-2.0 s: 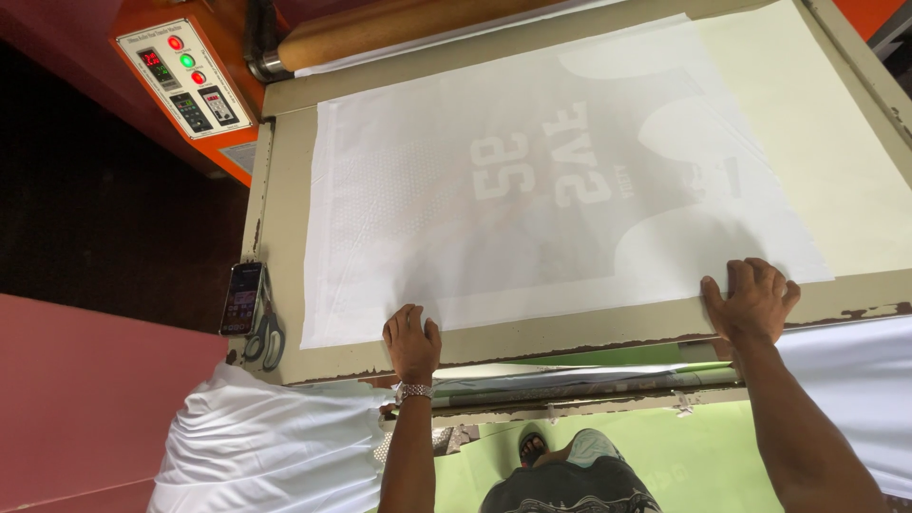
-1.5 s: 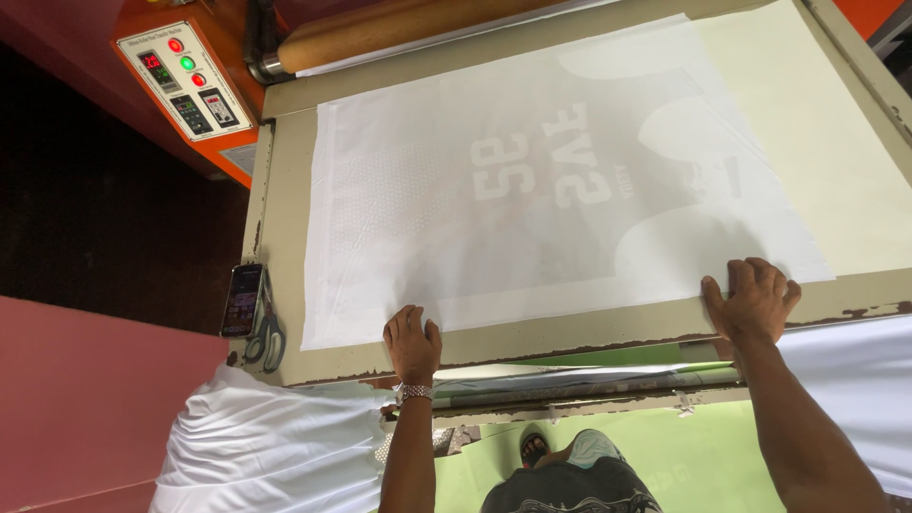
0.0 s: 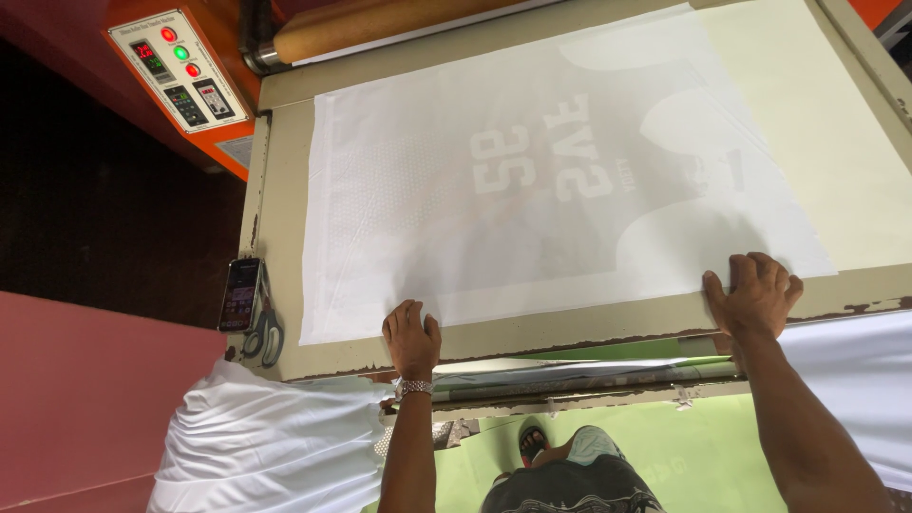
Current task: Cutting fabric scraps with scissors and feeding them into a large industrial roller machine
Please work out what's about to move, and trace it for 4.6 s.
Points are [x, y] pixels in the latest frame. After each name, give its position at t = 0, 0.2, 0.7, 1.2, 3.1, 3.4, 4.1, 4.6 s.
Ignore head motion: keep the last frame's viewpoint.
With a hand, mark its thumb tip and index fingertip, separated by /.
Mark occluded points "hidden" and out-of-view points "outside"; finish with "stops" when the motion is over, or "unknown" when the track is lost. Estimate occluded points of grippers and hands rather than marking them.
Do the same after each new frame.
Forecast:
left hand: [426, 316]/[421, 304] [427, 316]/[421, 304] [427, 315]/[421, 304] [427, 316]/[421, 304] [440, 308]/[430, 298] [431, 314]/[426, 299] [425, 315]/[411, 302] [399, 337]/[376, 329]

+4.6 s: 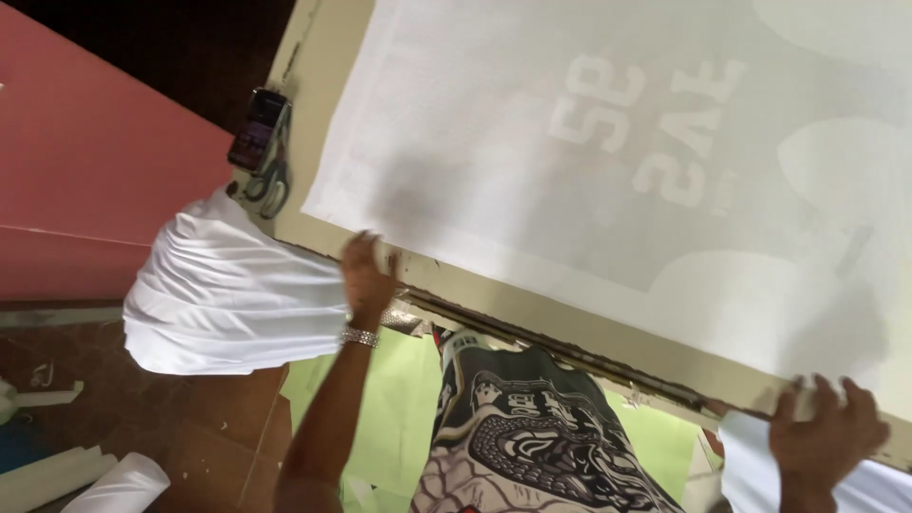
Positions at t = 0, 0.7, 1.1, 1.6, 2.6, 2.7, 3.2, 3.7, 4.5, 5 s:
white fabric panel layered on jersey transfer paper: [634, 135] [617, 134] [626, 93] [614, 72] [623, 59] stops
left hand: [397, 250]/[377, 232] [462, 249]/[438, 218] [461, 201]/[439, 174] [460, 176]/[437, 147] [461, 168]/[439, 139] stops
right hand: [793, 384]/[816, 376] [729, 354]/[735, 375] [736, 298]/[750, 286] [732, 263]/[740, 258] [734, 257]/[740, 251] [734, 255]/[744, 246] [733, 255]/[735, 251] [732, 253]/[736, 249] stops

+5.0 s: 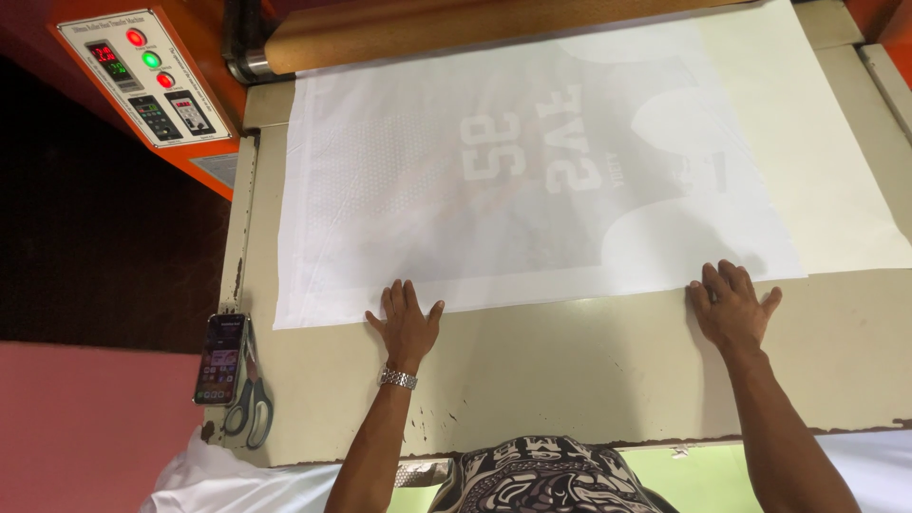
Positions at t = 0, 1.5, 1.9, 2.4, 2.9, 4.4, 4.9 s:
right hand: [700, 285]/[703, 279] [700, 282]/[697, 273] [700, 280]/[700, 277] [704, 281]/[704, 284] [700, 280]/[701, 284] [691, 335]/[712, 309] [709, 338]/[721, 312]

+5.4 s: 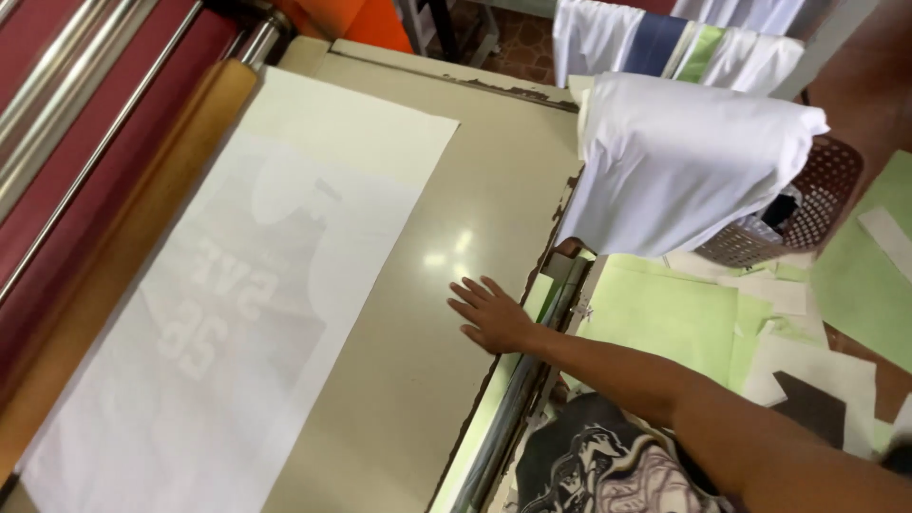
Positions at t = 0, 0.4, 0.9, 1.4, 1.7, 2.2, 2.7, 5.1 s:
gray-handled scissors: outside outside outside outside outside outside [506, 443] [863, 285]
right hand: [457, 325]/[445, 299] [465, 337]/[451, 314] [457, 343]/[448, 331] [466, 339]/[453, 322] [464, 338]/[449, 323] [460, 341]/[446, 311] [656, 371]/[652, 382] [831, 304]/[850, 300]

